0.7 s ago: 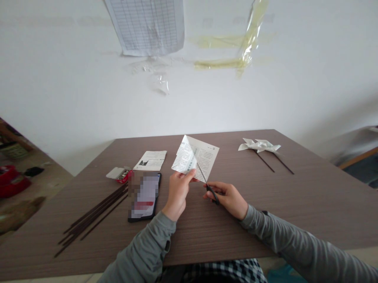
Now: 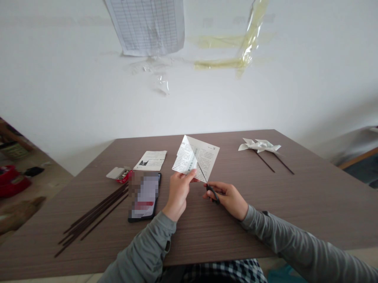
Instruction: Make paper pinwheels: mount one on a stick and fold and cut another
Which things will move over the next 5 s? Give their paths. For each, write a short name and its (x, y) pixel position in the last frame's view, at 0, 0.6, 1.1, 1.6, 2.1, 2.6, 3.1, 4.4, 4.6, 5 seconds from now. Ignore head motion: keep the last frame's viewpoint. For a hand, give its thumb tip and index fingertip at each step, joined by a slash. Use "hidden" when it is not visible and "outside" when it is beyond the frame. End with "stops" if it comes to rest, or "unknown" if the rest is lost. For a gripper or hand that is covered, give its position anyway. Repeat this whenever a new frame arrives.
square of printed paper with diagonal cuts: (196, 157) (196, 157) (195, 157) (189, 156) (199, 164) (208, 173) (207, 170) (205, 164) (204, 162) (200, 161)
black-handled scissors: (207, 185) (208, 186) (208, 186) (211, 187) (227, 166) (226, 168) (228, 168) (222, 169) stops
left hand: (200, 169)/(194, 171) (199, 170)/(195, 171) (198, 168)/(193, 170) (195, 168)/(189, 168) (199, 174)/(195, 173) (203, 177)/(199, 180) (204, 175)/(198, 177) (208, 178)/(203, 177) (208, 179)/(203, 177) (206, 176)/(199, 176)
right hand: (200, 193)/(200, 190) (200, 193)/(200, 190) (201, 194)/(201, 191) (206, 194)/(205, 189) (220, 170)/(220, 164) (218, 174)/(223, 167) (217, 173)/(223, 166) (211, 173)/(218, 167) stops

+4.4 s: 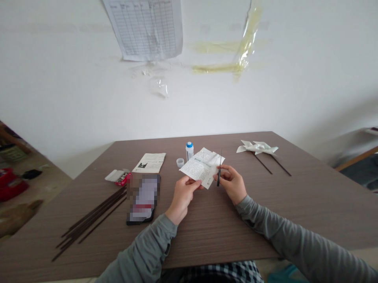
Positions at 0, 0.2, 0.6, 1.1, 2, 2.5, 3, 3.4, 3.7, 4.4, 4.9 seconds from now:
square of printed paper with diagonal cuts: (203, 166) (202, 165) (198, 163) (190, 158) (184, 155) (182, 154) (187, 156) stops
black-handled scissors: (219, 171) (219, 172) (219, 172) (219, 174) (209, 187) (207, 191) stops
left hand: (206, 180)/(201, 179) (206, 180)/(201, 179) (204, 178)/(197, 178) (198, 175)/(193, 174) (194, 171)/(188, 171) stops
right hand: (209, 175)/(216, 169) (209, 175)/(216, 169) (210, 173)/(217, 170) (211, 177)/(215, 174) (207, 194)/(204, 192) (206, 198)/(203, 196) (205, 197)/(202, 194) (203, 199)/(201, 195) stops

